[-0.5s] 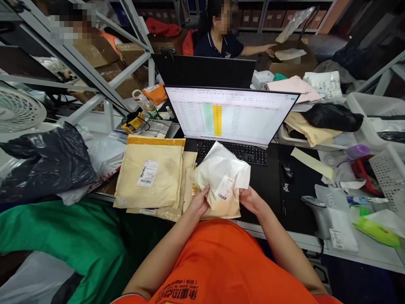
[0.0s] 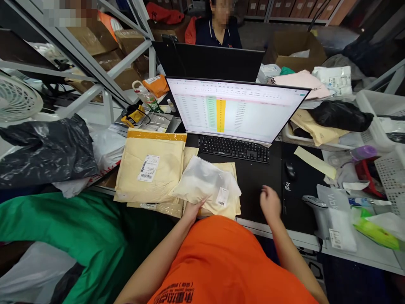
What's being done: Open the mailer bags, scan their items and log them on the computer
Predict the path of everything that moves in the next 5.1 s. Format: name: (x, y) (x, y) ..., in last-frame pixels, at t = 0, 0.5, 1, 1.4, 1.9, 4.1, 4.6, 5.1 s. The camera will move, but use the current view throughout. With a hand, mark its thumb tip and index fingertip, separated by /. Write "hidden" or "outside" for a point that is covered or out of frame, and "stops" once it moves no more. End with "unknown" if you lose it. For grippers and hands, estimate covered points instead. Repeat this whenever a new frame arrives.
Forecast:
yellow padded mailer with tape stripe: (227, 171) (227, 171) (227, 171) (227, 171) (227, 171) hidden hidden outside
item in white translucent plastic bag: (208, 184) (211, 185) (212, 184) (212, 187) (218, 193) hidden hidden hidden
gray handheld barcode scanner: (316, 205) (312, 203) (247, 207) (276, 205) (313, 203) hidden hidden hidden
left hand: (208, 199)/(202, 193) (205, 193)/(204, 192) (204, 191)/(203, 190) (204, 191)/(202, 190) (208, 192)/(206, 189) unknown
right hand: (265, 193)/(265, 188) (304, 203)/(305, 205) (244, 218)/(246, 217) unknown

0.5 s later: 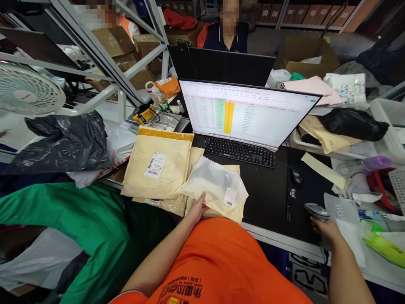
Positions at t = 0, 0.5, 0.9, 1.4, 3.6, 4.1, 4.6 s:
yellow padded mailer with tape stripe: (232, 172) (232, 172) (232, 172) (232, 172) hidden hidden outside
item in white translucent plastic bag: (214, 186) (215, 185) (215, 187) (221, 194) hidden hidden hidden
gray handheld barcode scanner: (317, 212) (250, 210) (280, 211) (319, 211) hidden hidden hidden
right hand: (309, 211)/(310, 213) (246, 221)/(248, 220) unknown

